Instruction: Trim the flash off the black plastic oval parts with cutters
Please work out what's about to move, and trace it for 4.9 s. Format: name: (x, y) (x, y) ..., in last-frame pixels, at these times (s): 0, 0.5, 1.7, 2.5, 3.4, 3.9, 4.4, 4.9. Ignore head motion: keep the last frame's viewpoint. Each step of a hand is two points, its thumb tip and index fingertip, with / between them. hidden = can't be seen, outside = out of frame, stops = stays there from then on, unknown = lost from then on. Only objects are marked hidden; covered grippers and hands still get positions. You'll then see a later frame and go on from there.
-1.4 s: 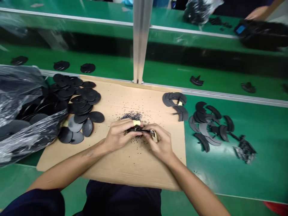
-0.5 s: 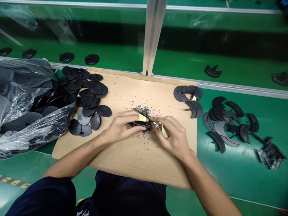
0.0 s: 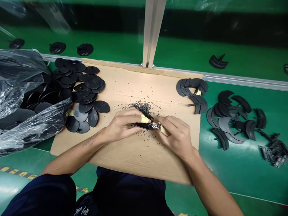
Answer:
yellow-handled cutters: (158, 127) (158, 128) (162, 129) (170, 123) (160, 126) (160, 126) (162, 124) (161, 128)
black oval plastic part: (141, 125) (142, 126) (141, 123) (145, 116) (148, 127) (148, 127) (149, 128) (143, 122)
left hand: (146, 127)/(151, 122) (147, 130)/(152, 124) (146, 126)/(150, 120) (137, 115)/(146, 111) (141, 122)/(154, 118) (142, 123)/(154, 120) (140, 125)/(154, 123) (141, 120)/(153, 110)
right hand: (157, 125)/(153, 119) (161, 123)/(155, 121) (154, 130)/(155, 124) (165, 123)/(165, 113) (164, 122)/(159, 119) (164, 124)/(159, 119) (161, 122)/(156, 122) (160, 124)/(156, 122)

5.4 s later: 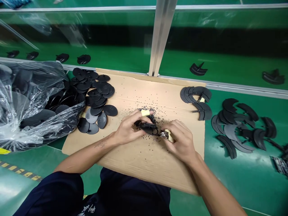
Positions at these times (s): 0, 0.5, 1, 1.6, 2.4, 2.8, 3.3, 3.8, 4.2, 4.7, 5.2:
yellow-handled cutters: (167, 135) (162, 138) (165, 133) (155, 139) (170, 133) (188, 130) (187, 125) (185, 131) (181, 136) (179, 127) (180, 126)
black oval plastic part: (148, 127) (151, 128) (129, 62) (117, 64) stops
black curved plastic part with stem: (198, 70) (198, 70) (198, 70) (198, 70) (194, 76) (171, 134) (168, 128) (166, 133) (170, 140) (166, 132) (166, 130)
black oval plastic part: hidden hidden hidden hidden hidden hidden (108, 90) (138, 113) (156, 130) (159, 126) (158, 126)
left hand: (149, 127)/(155, 112) (151, 124)/(156, 120) (128, 57)/(131, 59) (193, 82)/(192, 81) (198, 72)/(197, 68) (161, 133)/(170, 132) (100, 89)/(110, 85) (138, 108)/(141, 100) (155, 127)/(156, 116) (159, 121)/(162, 113) (159, 127)/(159, 116)
right hand: (165, 130)/(160, 131) (168, 130)/(160, 130) (170, 130)/(165, 126) (157, 139)/(159, 134) (173, 132)/(169, 127) (174, 125)/(170, 122) (172, 118)/(171, 120) (171, 125)/(173, 125) (167, 131)/(169, 133) (163, 124)/(165, 123) (164, 123)/(166, 125)

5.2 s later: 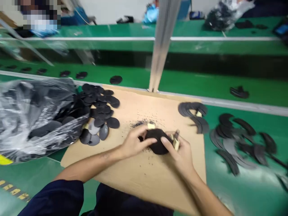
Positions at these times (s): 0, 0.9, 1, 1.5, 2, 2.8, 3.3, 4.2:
yellow-handled cutters: (176, 140) (175, 146) (175, 146) (172, 150) (169, 152) (170, 156) (170, 151) (170, 158)
black curved plastic part with stem: (164, 144) (164, 146) (164, 146) (157, 142) (156, 144) (157, 145) (156, 141) (150, 157)
black oval plastic part: (156, 140) (156, 142) (156, 142) (149, 140) (149, 142) (149, 142) (147, 140) (143, 152)
left hand: (157, 141)/(157, 130) (156, 142)/(157, 131) (156, 142)/(158, 132) (156, 143)/(158, 136) (155, 144)/(160, 137) (157, 145)/(160, 139) (155, 144)/(157, 138) (154, 156)/(153, 156)
right hand: (162, 137)/(164, 139) (162, 140)/(163, 141) (162, 140)/(163, 141) (160, 144)/(159, 142) (160, 147)/(157, 144) (157, 148)/(156, 147) (156, 147)/(157, 140) (155, 158)/(156, 155)

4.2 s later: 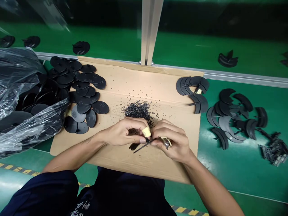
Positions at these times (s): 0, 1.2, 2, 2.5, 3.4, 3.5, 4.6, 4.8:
yellow-handled cutters: (166, 142) (158, 122) (156, 124) (156, 122) (153, 134) (152, 134) (151, 143) (171, 134)
black curved plastic part with stem: (144, 144) (143, 119) (144, 123) (141, 124) (147, 119) (147, 119) (147, 126) (147, 123)
black oval plastic part: (136, 138) (136, 118) (139, 122) (135, 123) (141, 119) (142, 119) (142, 125) (141, 121)
left hand: (149, 142)/(148, 141) (144, 122)/(147, 115) (145, 126)/(150, 120) (144, 126)/(150, 119) (149, 121)/(149, 116) (148, 120)/(147, 116) (143, 123)/(148, 121) (140, 120)/(147, 116)
right hand: (150, 144)/(152, 140) (155, 124)/(154, 111) (156, 126)/(153, 116) (157, 124)/(155, 116) (157, 129)/(151, 125) (157, 128)/(150, 125) (151, 142)/(149, 131) (161, 131)/(162, 119)

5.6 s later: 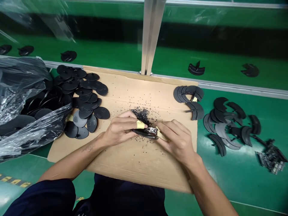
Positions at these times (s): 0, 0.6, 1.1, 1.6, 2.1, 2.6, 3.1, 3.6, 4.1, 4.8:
yellow-handled cutters: (156, 132) (155, 134) (157, 128) (159, 135) (162, 135) (174, 130) (164, 132) (150, 136) (154, 133) (177, 124)
black curved plastic part with stem: (148, 134) (150, 138) (150, 135) (145, 127) (148, 131) (162, 128) (116, 54) (108, 54) stops
black oval plastic part: (144, 133) (146, 136) (146, 134) (142, 127) (144, 130) (157, 136) (113, 52) (105, 53) stops
black curved plastic part with stem: (196, 69) (196, 69) (196, 69) (196, 69) (196, 69) (196, 69) (196, 69) (196, 69) (185, 68) (157, 126)
left hand: (142, 130)/(150, 125) (142, 131)/(151, 130) (141, 127)/(148, 125) (142, 128)/(140, 123) (145, 132)/(151, 123) (153, 129)/(154, 121) (122, 51)/(121, 45) (162, 82)/(159, 84) (199, 66)/(198, 59) (130, 99)/(133, 96)
right hand: (156, 132)/(153, 122) (156, 133)/(152, 126) (158, 128)/(154, 120) (152, 133)/(153, 126) (153, 133)/(155, 126) (159, 126)/(161, 122) (158, 130)/(157, 123) (151, 136)/(150, 129) (162, 133)/(155, 126) (162, 123)/(164, 123)

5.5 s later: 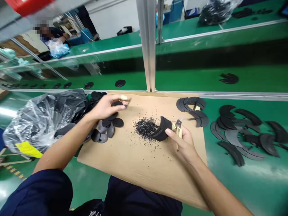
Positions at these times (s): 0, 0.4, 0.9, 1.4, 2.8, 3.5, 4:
yellow-handled cutters: (179, 130) (178, 131) (173, 130) (170, 133) (164, 140) stops
black curved plastic part with stem: (162, 129) (160, 134) (161, 128) (158, 131) (153, 135) (153, 136) (152, 137)
black oval plastic part: (117, 106) (150, 129) (149, 125) (149, 129) (145, 135) stops
left hand: (125, 106)/(127, 102) (155, 128)/(157, 123) (148, 127)/(150, 116) (150, 128)/(154, 117) (152, 136)/(154, 129) (152, 138)/(155, 129) (152, 137)/(154, 131)
right hand: (164, 128)/(171, 131) (165, 129)/(171, 132) (161, 127)/(166, 130) (158, 130)/(162, 132) (155, 137)/(153, 134) stops

